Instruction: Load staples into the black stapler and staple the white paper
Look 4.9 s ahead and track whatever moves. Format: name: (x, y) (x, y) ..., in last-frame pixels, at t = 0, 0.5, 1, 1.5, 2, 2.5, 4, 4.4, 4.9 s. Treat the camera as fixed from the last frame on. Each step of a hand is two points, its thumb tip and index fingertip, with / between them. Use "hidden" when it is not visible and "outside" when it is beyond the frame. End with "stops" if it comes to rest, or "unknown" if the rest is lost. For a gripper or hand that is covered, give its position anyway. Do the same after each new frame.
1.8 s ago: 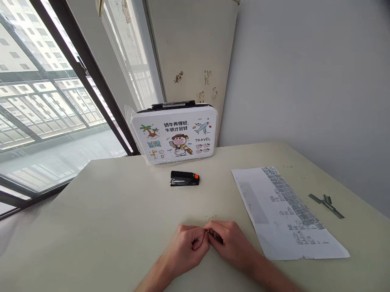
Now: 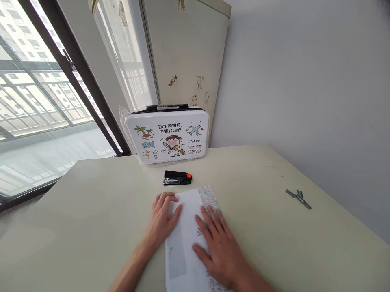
black stapler: (177, 178) (177, 178) (178, 178) (215, 181) (247, 229) stops
white printed paper: (194, 242) (173, 243) (174, 249) (180, 243) stops
left hand: (179, 205)/(178, 205) (169, 203)/(169, 195) (169, 204)/(169, 196) (169, 205)/(170, 197) (170, 203)/(171, 195) (169, 204)/(171, 193) (204, 244)/(207, 224) (197, 242)/(199, 226) (197, 242)/(200, 228)
right hand: (196, 246)/(195, 215) (177, 243)/(178, 216) (183, 180)/(181, 172) (219, 184)/(219, 178) (259, 231)/(252, 221) (270, 221)/(258, 212) (294, 210)/(295, 204) (305, 201)/(304, 203) (297, 209)/(290, 208)

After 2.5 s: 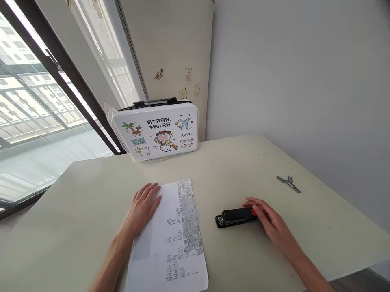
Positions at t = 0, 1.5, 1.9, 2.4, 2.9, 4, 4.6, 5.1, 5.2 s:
bunch of silver staple strips: (289, 182) (289, 182) (286, 181) (285, 180) (285, 179) (166, 171) (168, 177) stops
left hand: (161, 199)/(163, 189) (194, 234)/(196, 215) (187, 232)/(189, 218) (187, 232)/(190, 219) (180, 227)/(185, 218) (151, 221)/(153, 210) (143, 219)/(145, 210) (141, 216)/(143, 210) (150, 219)/(152, 215)
right hand: (256, 208)/(247, 200) (281, 196)/(283, 191) (293, 187)/(293, 189) (282, 194)/(277, 195) (277, 188)/(282, 182) (163, 171)/(162, 174) (189, 163)/(189, 168) (242, 217)/(235, 213) (240, 221)/(235, 216)

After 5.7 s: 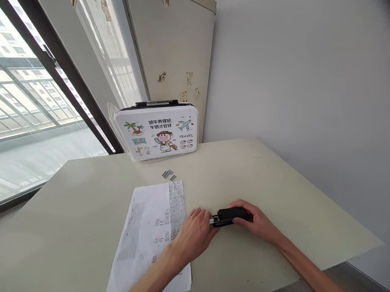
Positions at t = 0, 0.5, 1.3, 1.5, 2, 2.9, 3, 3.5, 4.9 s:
black stapler: (233, 216) (228, 209) (163, 184) (160, 187) (145, 178) (147, 176) stops
left hand: (214, 227)/(209, 228) (189, 219)/(191, 215) (146, 204)/(142, 189) (149, 206)/(146, 189) (140, 204)/(139, 198) (134, 202)/(134, 201) (134, 201)/(134, 202) (135, 201)/(135, 201) (147, 178)/(148, 173)
right hand: (233, 218)/(229, 212) (225, 207)/(224, 203) (159, 185)/(161, 181) (155, 187)/(157, 183) (140, 177)/(143, 173) (225, 183)/(223, 186) stops

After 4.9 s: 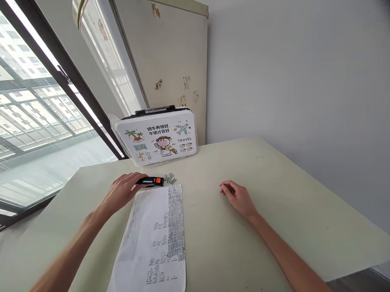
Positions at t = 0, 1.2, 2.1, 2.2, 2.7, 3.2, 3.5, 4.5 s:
black stapler: (150, 182) (220, 206) stops
single silver staple strip: hidden (174, 181) (173, 181) (173, 181) (185, 195) (196, 209) (196, 210) hidden
left hand: (146, 183)/(149, 179) (211, 212)/(208, 208) (175, 182)/(173, 181) (176, 180)/(173, 181) (185, 195)/(188, 194) (196, 210)/(198, 209) (197, 212)/(199, 209) (211, 211)/(205, 211)
right hand: (222, 186)/(221, 189) (227, 184)/(222, 189) (223, 189)/(220, 197) (223, 189)/(220, 197) (223, 189)/(220, 197) (224, 189)/(220, 197) (224, 189)/(220, 197) (231, 181)/(222, 190)

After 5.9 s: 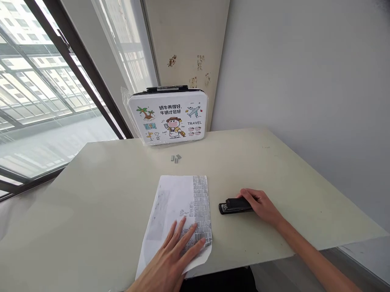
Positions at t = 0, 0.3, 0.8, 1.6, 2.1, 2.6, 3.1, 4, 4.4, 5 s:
black stapler: (238, 205) (238, 205) (236, 205) (232, 205) (231, 207) (229, 207) (229, 208) (232, 206) (245, 204) (277, 202)
white printed paper: (179, 221) (190, 206) (197, 198) (200, 193) (200, 193) (200, 193) (200, 193) (199, 193) (196, 194) (217, 199)
left hand: (176, 267)/(207, 242) (191, 242)/(223, 225) (200, 232)/(232, 220) (212, 227)/(232, 214) (213, 226)/(233, 214) (214, 226)/(234, 213) (214, 225)/(233, 213) (212, 228)/(231, 215) (210, 240)/(216, 212) (200, 231)/(207, 206)
right hand: (241, 191)/(239, 204) (234, 189)/(232, 200) (226, 185)/(222, 191) (221, 186)/(220, 183) (221, 187)/(220, 184) (219, 189)/(219, 184) (220, 190)/(218, 185) (224, 189)/(218, 180) (247, 207)/(242, 202) (279, 206)/(279, 201)

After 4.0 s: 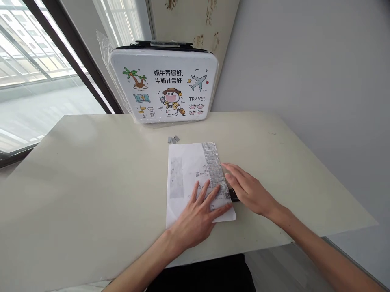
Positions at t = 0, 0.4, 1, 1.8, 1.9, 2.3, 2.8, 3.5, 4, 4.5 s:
black stapler: (234, 195) (248, 193) (281, 192) (262, 179) (245, 174) (200, 164) stops
white printed paper: (197, 180) (195, 182) (218, 187) (266, 162) stops
left hand: (210, 216)/(232, 205) (208, 230)/(217, 202) (198, 220)/(207, 195) (225, 174)/(229, 166) (204, 166)/(207, 164) (165, 152)/(169, 157) (165, 151)/(170, 156) (154, 150)/(159, 153) (153, 150)/(159, 154) (159, 149)/(166, 152)
right hand: (228, 177)/(220, 166) (250, 198)/(244, 190) (285, 197)/(282, 191) (266, 183)/(262, 176) (247, 178)/(244, 172) (201, 166)/(199, 163) (216, 152)/(208, 154) (216, 153)/(208, 155) (216, 153)/(208, 155) (202, 167)/(201, 162)

